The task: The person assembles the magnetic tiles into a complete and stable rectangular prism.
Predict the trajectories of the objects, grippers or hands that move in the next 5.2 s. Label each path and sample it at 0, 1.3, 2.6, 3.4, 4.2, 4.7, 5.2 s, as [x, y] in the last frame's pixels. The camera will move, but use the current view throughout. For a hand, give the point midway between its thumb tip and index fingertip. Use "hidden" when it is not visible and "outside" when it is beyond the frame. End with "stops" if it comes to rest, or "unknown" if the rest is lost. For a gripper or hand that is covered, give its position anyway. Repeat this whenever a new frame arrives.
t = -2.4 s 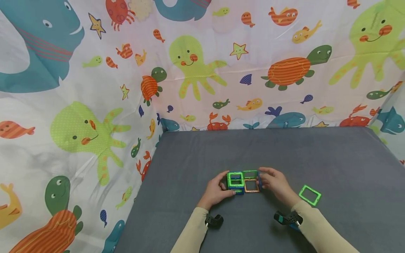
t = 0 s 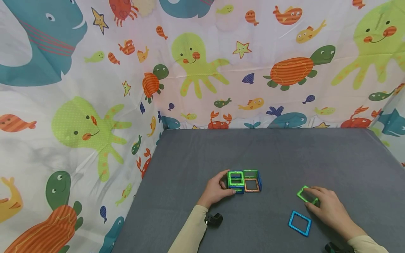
green square magnetic tile: [308, 196] [271, 177] [251, 177] stops
right hand: [304, 196] [269, 179] [251, 178] stops

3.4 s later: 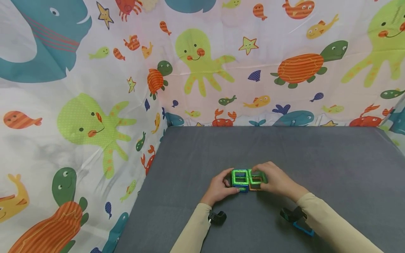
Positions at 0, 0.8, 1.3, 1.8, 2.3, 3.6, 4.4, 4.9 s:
left hand: [237, 178] [238, 178] [237, 178] [238, 179] [239, 179] [240, 173] [243, 173] [236, 169]
right hand: [257, 177] [257, 176] [257, 176] [258, 178] [259, 179] [258, 178] [259, 178] [270, 173]

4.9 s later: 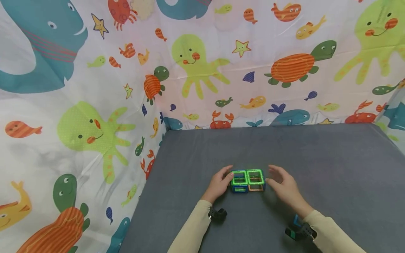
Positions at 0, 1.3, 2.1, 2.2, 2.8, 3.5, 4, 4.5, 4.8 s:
magnetic tile box structure: [247, 181] [252, 186] [254, 188] stops
light blue square magnetic tile: [300, 223] [300, 223] [300, 223] [300, 223] [300, 223] [300, 223] [303, 219] [298, 213] [295, 207]
left hand: [234, 169] [244, 185] [245, 187] stops
right hand: [267, 171] [266, 169] [259, 168] [259, 168] [259, 169] [272, 182] [288, 212] [287, 211] [286, 202]

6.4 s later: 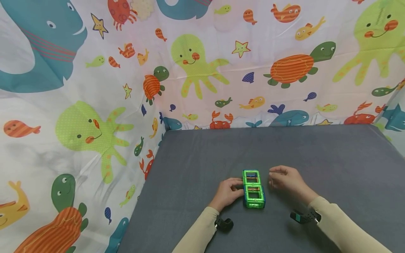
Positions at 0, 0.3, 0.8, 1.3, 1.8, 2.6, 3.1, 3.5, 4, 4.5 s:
light blue square magnetic tile: [273, 181] [267, 178] [261, 179] stops
left hand: [247, 186] [247, 186] [247, 186] [247, 186] [246, 186] [246, 186] [246, 186] [246, 187] [239, 197] [237, 195]
right hand: [269, 172] [264, 170] [259, 171] [259, 171] [261, 171] [258, 169] [257, 170] [258, 170] [259, 162] [258, 164]

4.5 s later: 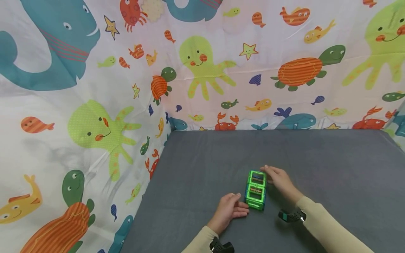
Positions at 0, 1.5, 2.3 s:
magnetic tile box structure: [256, 190] [254, 183] [253, 182]
left hand: [241, 197] [239, 177] [242, 176]
right hand: [263, 167] [271, 180] [267, 179]

